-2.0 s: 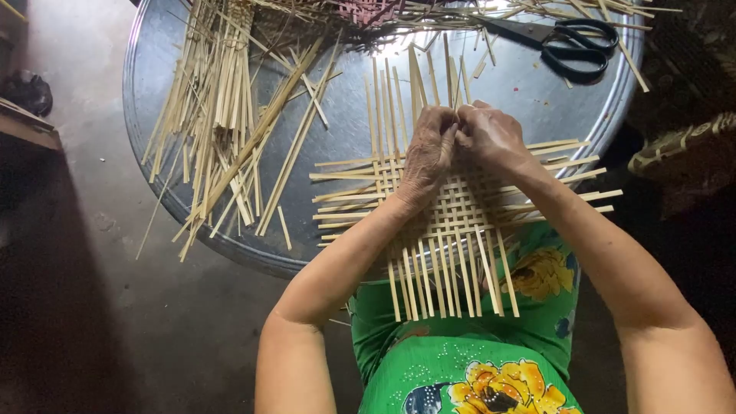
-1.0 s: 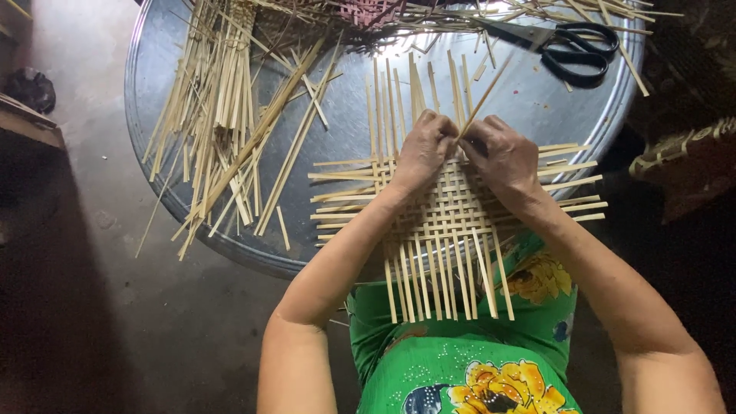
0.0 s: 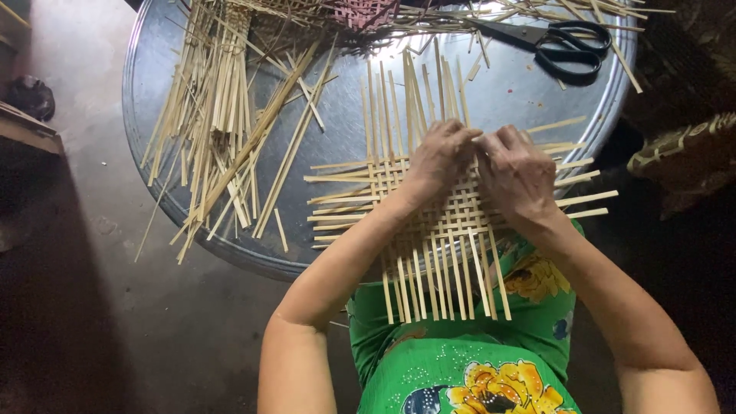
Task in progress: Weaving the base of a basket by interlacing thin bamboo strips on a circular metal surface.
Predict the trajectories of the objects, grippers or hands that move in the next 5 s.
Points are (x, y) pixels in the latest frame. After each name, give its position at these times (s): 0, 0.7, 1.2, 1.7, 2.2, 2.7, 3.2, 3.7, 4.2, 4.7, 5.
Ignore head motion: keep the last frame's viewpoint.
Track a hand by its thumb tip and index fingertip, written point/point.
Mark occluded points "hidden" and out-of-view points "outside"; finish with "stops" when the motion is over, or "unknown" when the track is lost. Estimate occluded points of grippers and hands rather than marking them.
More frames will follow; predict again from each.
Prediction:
thin bamboo strip: (451, 149) (463, 138) (465, 134) (453, 142) (444, 148) (439, 150) (439, 151) (442, 151) stops
left hand: (468, 158)/(478, 137) (471, 137)/(465, 136) (471, 138)/(468, 136) (458, 126)/(454, 127) (437, 119)/(445, 113) (416, 173)/(416, 152) (417, 175)/(415, 158) (406, 176)/(390, 162) (401, 173)/(392, 153) (402, 174)/(394, 162) (402, 175)/(394, 161)
right hand: (478, 147)/(483, 151) (471, 134)/(468, 131) (453, 123)/(459, 120) (463, 126)/(469, 125) (461, 143)/(466, 136) (454, 164)/(448, 146) (448, 165)/(447, 150) (450, 173)/(437, 159) (410, 175)/(409, 148) (410, 183)/(404, 155) (413, 187)/(407, 158)

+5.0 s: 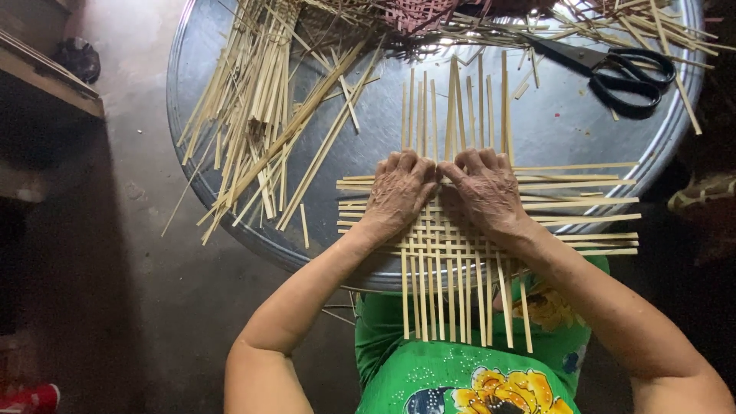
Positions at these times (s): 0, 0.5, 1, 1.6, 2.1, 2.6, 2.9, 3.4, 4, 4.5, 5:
left hand: (437, 187)/(431, 171) (412, 171)/(411, 166) (413, 174)/(409, 171) (408, 163)/(417, 163) (421, 173)/(421, 172) (447, 180)/(454, 165) (459, 194)/(462, 172) (459, 195)/(459, 173) (404, 188)/(403, 164) (315, 157)/(320, 139) (344, 193)/(345, 183)
right hand: (446, 199)/(444, 169) (442, 181)/(424, 170) (444, 173)/(414, 165) (449, 168)/(433, 161) (460, 166)/(445, 154) (490, 165)/(492, 167) (492, 171)/(494, 170) (493, 170)/(495, 170) (472, 190)/(461, 169) (439, 189)/(428, 183) (394, 210)/(380, 181)

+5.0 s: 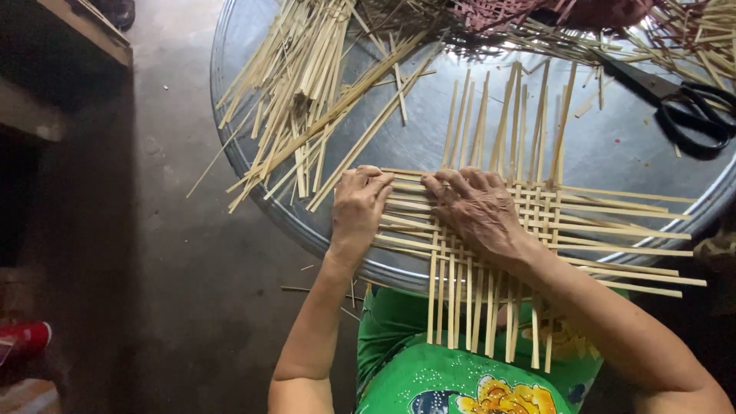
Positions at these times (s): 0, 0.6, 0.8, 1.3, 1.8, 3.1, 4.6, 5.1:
thin bamboo strip: hidden hidden hidden (332, 115) (327, 119) (504, 128) (541, 153) (545, 157)
left hand: (390, 186)/(393, 176) (389, 183)/(389, 174) (389, 183)/(390, 176) (323, 129)/(314, 124) (312, 125)/(308, 123) (410, 148)/(422, 137) (450, 160)/(459, 151) (469, 128)/(459, 106)
right hand: (437, 212)/(429, 180) (434, 210)/(423, 183) (438, 209)/(424, 184) (443, 203)/(429, 184) (443, 202)/(430, 181) (520, 157)/(502, 153) (539, 150)/(535, 152) (548, 158)/(539, 140)

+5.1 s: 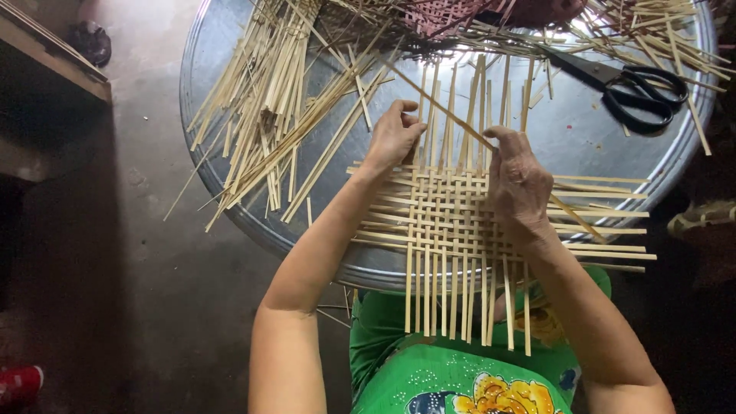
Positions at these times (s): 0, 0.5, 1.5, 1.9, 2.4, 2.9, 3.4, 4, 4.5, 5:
thin bamboo strip: (495, 148) (513, 155) (507, 159) (507, 164) (501, 165) (497, 166) (495, 166) (498, 164) (452, 157) (425, 132)
left hand: (428, 129)/(417, 109) (411, 126)/(408, 127) (459, 180)/(444, 148) (457, 182)/(445, 150) (453, 184)/(442, 155) (452, 184)/(441, 155) (452, 183)/(441, 160) (453, 171)/(451, 150) (453, 151)/(450, 154) (421, 127)/(431, 136)
right hand: (497, 149)/(485, 133) (506, 144)/(492, 128) (489, 165)/(477, 151) (491, 164)/(479, 155) (488, 167)/(476, 159) (484, 166)/(473, 160) (480, 166)/(473, 164) (480, 165)/(472, 161) (455, 168)/(448, 174) (453, 141)/(442, 137)

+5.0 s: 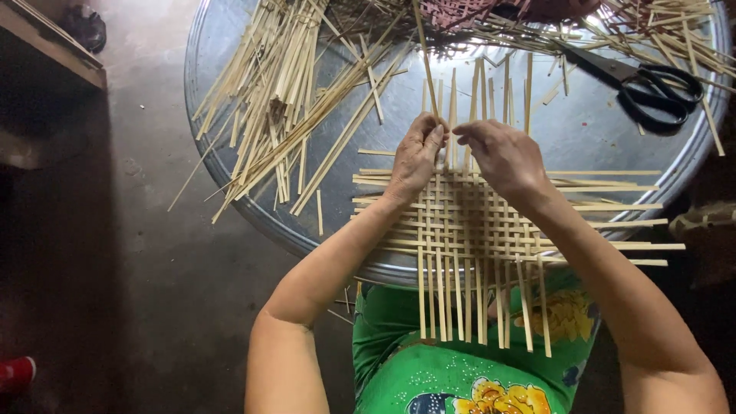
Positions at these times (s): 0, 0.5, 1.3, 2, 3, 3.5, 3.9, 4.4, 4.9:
thin bamboo strip: (442, 127) (445, 122) (431, 124) (508, 157) (507, 160) (508, 161) (500, 160) (501, 161) (506, 157)
left hand: (438, 121)/(448, 130) (446, 126)/(455, 129) (431, 126)/(437, 122) (437, 129)/(444, 125) (428, 175)/(428, 159) (429, 177)/(426, 162) (427, 176)/(425, 164) (426, 176)/(426, 163) (449, 168)/(461, 158)
right hand: (470, 136)/(458, 132) (450, 122)/(449, 122) (448, 109)/(455, 101) (459, 129)/(465, 118) (444, 172)/(450, 164) (452, 172)/(451, 164) (465, 165)/(470, 157) (460, 159)/(466, 155) (482, 130)/(478, 141)

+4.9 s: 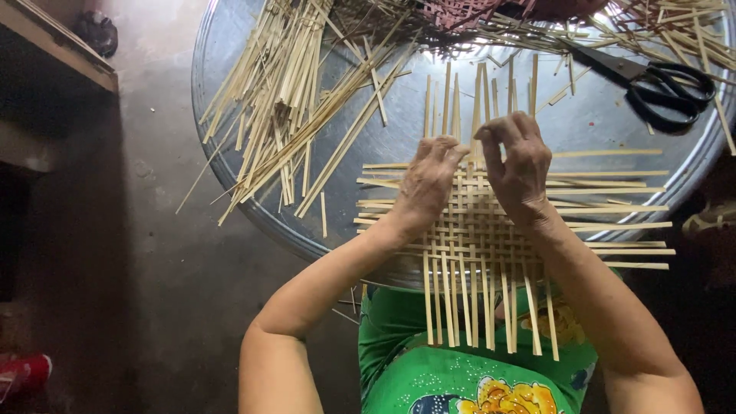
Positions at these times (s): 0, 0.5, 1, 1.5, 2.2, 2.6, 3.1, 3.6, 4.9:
thin bamboo strip: (509, 155) (484, 140) (490, 144) (465, 136) (473, 141) (513, 160) (509, 160) (515, 163) (502, 141)
left hand: (451, 167)/(464, 157) (470, 154)/(467, 156) (476, 155)/(474, 152) (463, 148)/(467, 150) (460, 149)/(457, 148) (460, 169)/(459, 164) (459, 169)/(462, 157) (495, 177)/(502, 163) (495, 149)/(490, 152)
right hand: (485, 129)/(481, 140) (487, 150)/(479, 157) (467, 132)/(472, 111) (466, 140)/(472, 133) (467, 148)/(475, 144) (481, 150)/(479, 151) (531, 157)/(523, 150) (533, 194)/(535, 190) (493, 149)/(493, 141)

